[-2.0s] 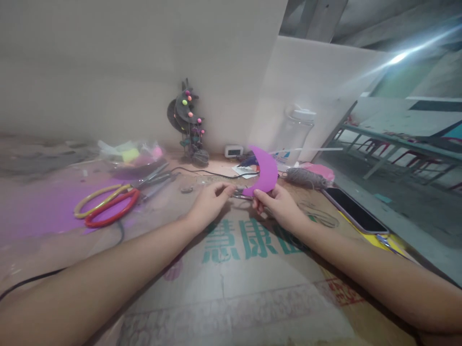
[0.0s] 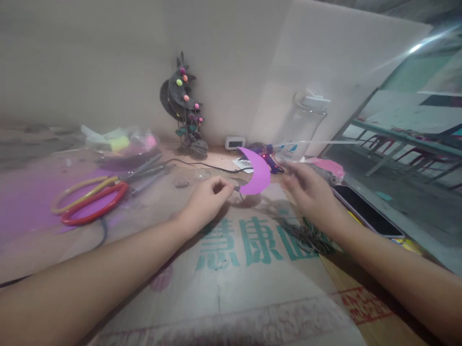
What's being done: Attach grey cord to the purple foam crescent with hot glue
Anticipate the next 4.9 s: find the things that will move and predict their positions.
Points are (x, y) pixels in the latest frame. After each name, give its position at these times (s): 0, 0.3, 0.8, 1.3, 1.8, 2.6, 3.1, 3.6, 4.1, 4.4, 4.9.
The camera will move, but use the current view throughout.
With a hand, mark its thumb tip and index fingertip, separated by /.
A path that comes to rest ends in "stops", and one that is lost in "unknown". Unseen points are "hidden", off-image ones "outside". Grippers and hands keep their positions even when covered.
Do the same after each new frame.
purple foam crescent: (261, 173) (265, 176) (268, 178) stops
pink thread snips: (284, 168) (261, 199) (257, 200) (256, 201) (256, 201) (256, 202) (257, 201) (254, 203) (251, 202) (252, 203) (256, 202)
grey cord: (307, 236) (243, 192) stops
left hand: (234, 186)/(230, 194) (236, 191)/(232, 199) (237, 194)/(234, 201) stops
right hand: (286, 175)/(279, 163) (260, 206)/(253, 193) (257, 205)/(255, 197) (256, 206)/(256, 198) (258, 206)/(256, 200) (257, 207)/(256, 200) (260, 204)/(256, 198) (257, 209)/(254, 200) (258, 211)/(255, 199) (257, 211)/(255, 201) (259, 205)/(256, 199)

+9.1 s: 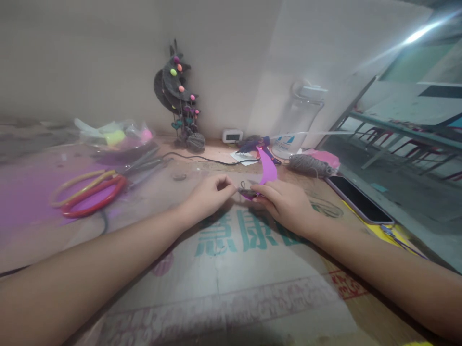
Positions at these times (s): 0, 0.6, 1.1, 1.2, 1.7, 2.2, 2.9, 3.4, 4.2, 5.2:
purple foam crescent: (269, 170) (268, 170) (266, 163) (271, 161) (253, 222) (247, 220) (244, 214) (243, 220) (245, 225) (248, 228)
pink thread snips: (252, 194) (258, 196) (263, 222) stops
grey cord: (243, 185) (242, 183) (297, 230) (295, 227) (250, 187) (246, 187) (292, 228) stops
left hand: (237, 187)/(232, 194) (236, 184)/(231, 192) (231, 175)/(230, 180) (233, 175)/(231, 181) (240, 181)/(236, 191) (237, 179)/(233, 188) (234, 175)/(231, 184) (237, 180)/(232, 189) (239, 185)/(235, 194) (241, 185)/(235, 195)
right hand: (257, 197)/(253, 191) (257, 200)/(254, 190) (261, 186)/(265, 195) (261, 184)/(260, 177) (267, 200)/(261, 203) (264, 189)/(259, 170) (259, 190)/(256, 173) (259, 183)/(258, 188) (249, 189)/(244, 175) (263, 176)/(262, 180)

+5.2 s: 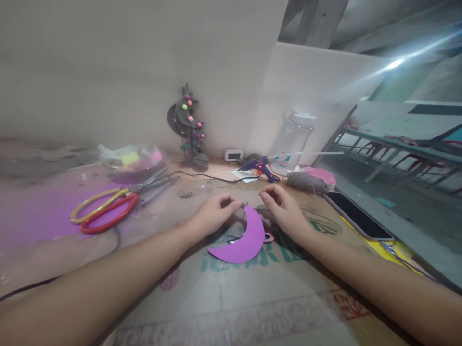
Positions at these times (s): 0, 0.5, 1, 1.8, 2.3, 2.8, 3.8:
purple foam crescent: (250, 243) (249, 241) (244, 231) (241, 226) (246, 226) stops
blue hot glue gun: (260, 165) (260, 165) (260, 165) (260, 165) (260, 165) (259, 165) (275, 200)
grey cord: (292, 246) (290, 244) (248, 224) (243, 219) (240, 231) (302, 243) (292, 244)
left hand: (243, 202)/(237, 211) (241, 201)/(237, 209) (235, 193)/(232, 202) stops
right hand: (262, 194)/(262, 197) (252, 205)/(247, 192) (263, 232)/(249, 218) (245, 231)/(248, 232) (245, 264)/(250, 254) (261, 175)/(265, 163) (268, 209)/(269, 210)

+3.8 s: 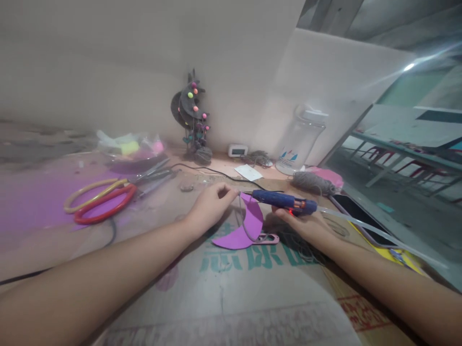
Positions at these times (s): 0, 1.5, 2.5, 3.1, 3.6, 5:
blue hot glue gun: (283, 201) (280, 204) (290, 191) (260, 161) hidden (262, 160)
grey cord: (299, 248) (298, 249) (302, 247) (310, 248) stops
right hand: (274, 209)/(274, 211) (270, 212)/(273, 219) (281, 195)/(282, 210) (259, 166)/(263, 166) unknown

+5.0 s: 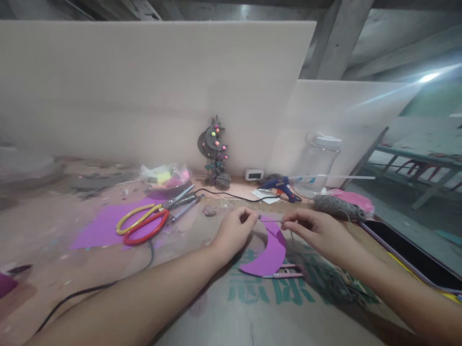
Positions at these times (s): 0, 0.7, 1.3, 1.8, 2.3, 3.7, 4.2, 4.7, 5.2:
purple foam crescent: (273, 255) (277, 261) (278, 267) (281, 273) (278, 259) (281, 265) (279, 269) (279, 278) (278, 265)
grey cord: (345, 286) (338, 285) (332, 282) (331, 283) (335, 275) (325, 285) stops
left hand: (258, 214)/(256, 222) (262, 219)/(260, 227) (264, 222)/(259, 230) (268, 226)/(262, 234) (262, 216)/(258, 226) (265, 222)/(266, 221) (267, 226)/(267, 228) (271, 233)/(269, 235) (267, 226)/(266, 228)
right hand: (285, 223)/(285, 229) (274, 214)/(272, 217) (277, 211)/(276, 215) (274, 213)/(273, 216) (287, 208)/(283, 211) (278, 226)/(281, 237) (280, 224)/(275, 218) (276, 229)/(279, 236) (282, 221)/(282, 221)

